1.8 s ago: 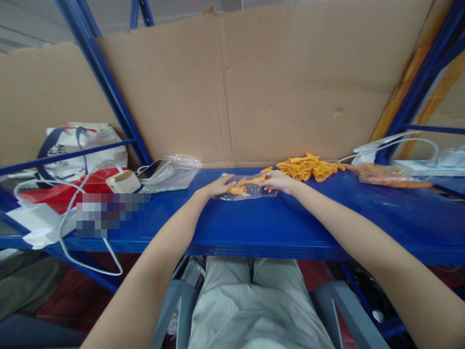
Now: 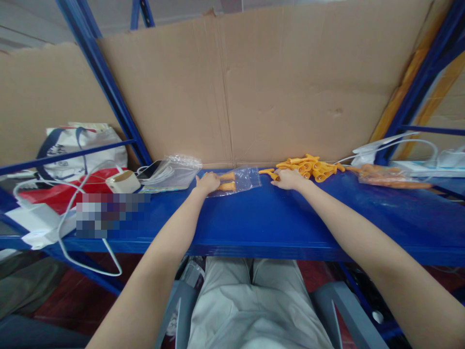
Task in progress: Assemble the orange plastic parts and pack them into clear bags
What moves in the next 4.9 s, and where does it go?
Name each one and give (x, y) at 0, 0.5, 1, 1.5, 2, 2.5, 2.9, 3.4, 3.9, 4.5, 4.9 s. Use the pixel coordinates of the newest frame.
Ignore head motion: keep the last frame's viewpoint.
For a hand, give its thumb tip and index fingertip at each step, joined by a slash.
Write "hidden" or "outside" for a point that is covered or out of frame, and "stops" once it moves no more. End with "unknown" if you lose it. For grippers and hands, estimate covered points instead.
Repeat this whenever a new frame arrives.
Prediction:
clear plastic bag of orange parts: (231, 181) (232, 182) (232, 182) (240, 190) (240, 191) (240, 191) (241, 191) (241, 192) (241, 190) (240, 190) (239, 187)
orange plastic horn: (227, 176) (227, 176) (228, 177) (237, 181) (236, 183) (237, 183) (236, 184) (235, 185) hidden hidden hidden
pair of orange plastic horns: (274, 174) (270, 182) (270, 179) (260, 179) (259, 182) (258, 182) (257, 183) (254, 184) (251, 185) (247, 184) (241, 181)
left hand: (217, 177)/(219, 180) (222, 176)/(223, 177) (222, 176)/(225, 177) (232, 177)/(234, 183) (229, 173)/(231, 175) (231, 174)/(232, 181) (231, 174)/(231, 183) (229, 171)/(233, 174) (226, 168)/(229, 169) stops
right hand: (272, 180)/(274, 176) (274, 182)/(267, 180) (280, 179)/(278, 181) (267, 179)/(267, 181) (265, 182)/(265, 183) (263, 183)/(263, 184) (262, 185)/(263, 186) (258, 185)/(259, 188) (252, 175)/(253, 182) (254, 184)/(255, 187) (253, 181)/(249, 180)

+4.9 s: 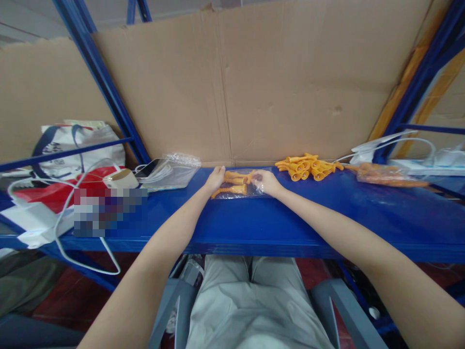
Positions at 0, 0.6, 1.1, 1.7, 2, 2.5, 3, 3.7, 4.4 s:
left hand: (223, 166)/(226, 169) (230, 175)/(233, 172) (231, 177)/(233, 179) (234, 179)/(233, 180) (233, 180)/(233, 181) (235, 178)/(234, 182) (234, 175)/(235, 181) (233, 178)/(233, 180) (230, 175)/(230, 179)
right hand: (252, 180)/(247, 178) (250, 183)/(249, 181) (245, 186)/(238, 190) (255, 185)/(252, 183) (256, 186)/(247, 180) (248, 187)/(242, 191) (246, 192)/(235, 188) (251, 187)/(241, 189) unknown

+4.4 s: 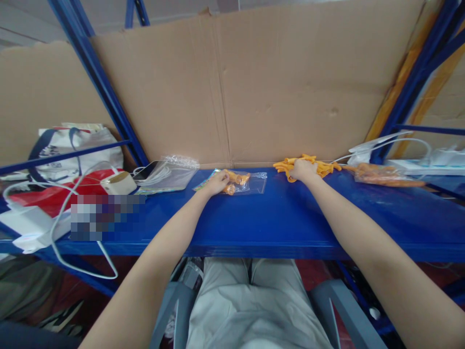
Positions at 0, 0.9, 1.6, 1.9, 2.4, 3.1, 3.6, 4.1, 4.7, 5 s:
pair of orange plastic horns: hidden (256, 181) (255, 183) (249, 182) (247, 181) (246, 180) hidden hidden hidden hidden
pair of orange plastic horns: hidden hidden hidden hidden hidden hidden (284, 169) (299, 152) (265, 175) (263, 178)
left hand: (229, 177)/(229, 180) (229, 179)/(229, 181) (219, 173)/(219, 176) (223, 174)/(224, 176) (225, 172)/(227, 174) (223, 178)/(229, 177) (223, 177)/(226, 173) (223, 178)/(226, 172) (224, 179)/(228, 173) (227, 180)/(230, 175)

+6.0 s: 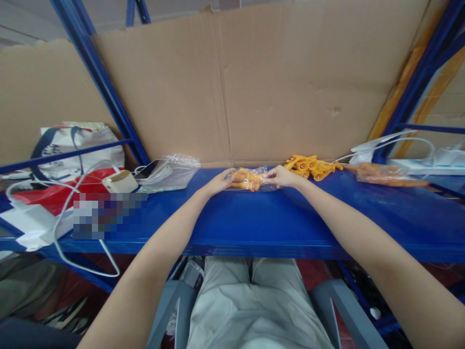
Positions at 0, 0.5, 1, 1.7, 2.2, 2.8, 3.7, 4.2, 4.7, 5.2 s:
clear plastic bag of orange parts: (247, 179) (249, 178) (247, 181) (247, 181) (248, 182) (247, 182) (248, 183) (246, 187) (246, 194) (242, 198)
left hand: (238, 175)/(237, 170) (233, 173)/(235, 169) (235, 172)/(236, 170) (235, 171)/(235, 170) (238, 176)/(235, 172) (233, 170)/(235, 172) (233, 175)/(236, 177) (228, 171)/(229, 175) (229, 174)/(231, 177) (230, 176)/(229, 174)
right hand: (261, 183)/(260, 184) (260, 177)/(257, 176) (259, 184)/(261, 185) (256, 179)/(253, 177) (262, 176)/(267, 181) (258, 179)/(264, 179) (263, 168)/(263, 179) (274, 166)/(273, 168) (267, 177)/(269, 181) (258, 179)/(262, 178)

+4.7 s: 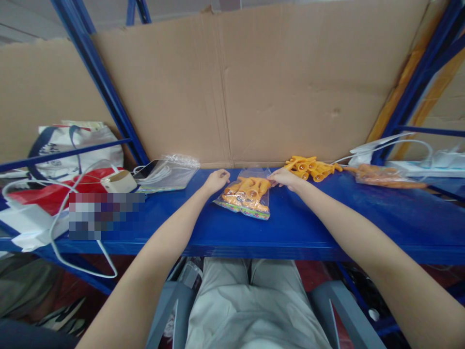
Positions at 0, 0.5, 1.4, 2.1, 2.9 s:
clear plastic bag of orange parts: (246, 195) (241, 198) (242, 198) (241, 198) (244, 207)
left hand: (228, 175)/(231, 178) (229, 176)/(228, 174) (225, 181)/(226, 179) (221, 183)/(225, 186) (230, 181)/(234, 183)
right hand: (267, 178)/(268, 181) (258, 179)/(262, 179) (262, 180)/(261, 176) (265, 180)/(264, 186) (250, 185)/(259, 188)

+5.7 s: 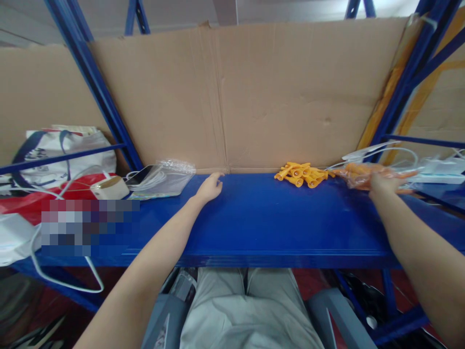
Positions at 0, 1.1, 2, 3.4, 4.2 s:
empty clear plastic bag: (164, 179) (164, 179) (164, 179) (164, 180) (229, 156)
left hand: (220, 183)/(225, 177) (220, 183)/(225, 177) (221, 187)/(226, 184) (197, 187)/(191, 184) (219, 184)/(235, 177)
right hand: (364, 177)/(389, 166) (343, 177)/(358, 166) (346, 181)/(346, 174) (277, 183)/(273, 178) (277, 183)/(274, 178)

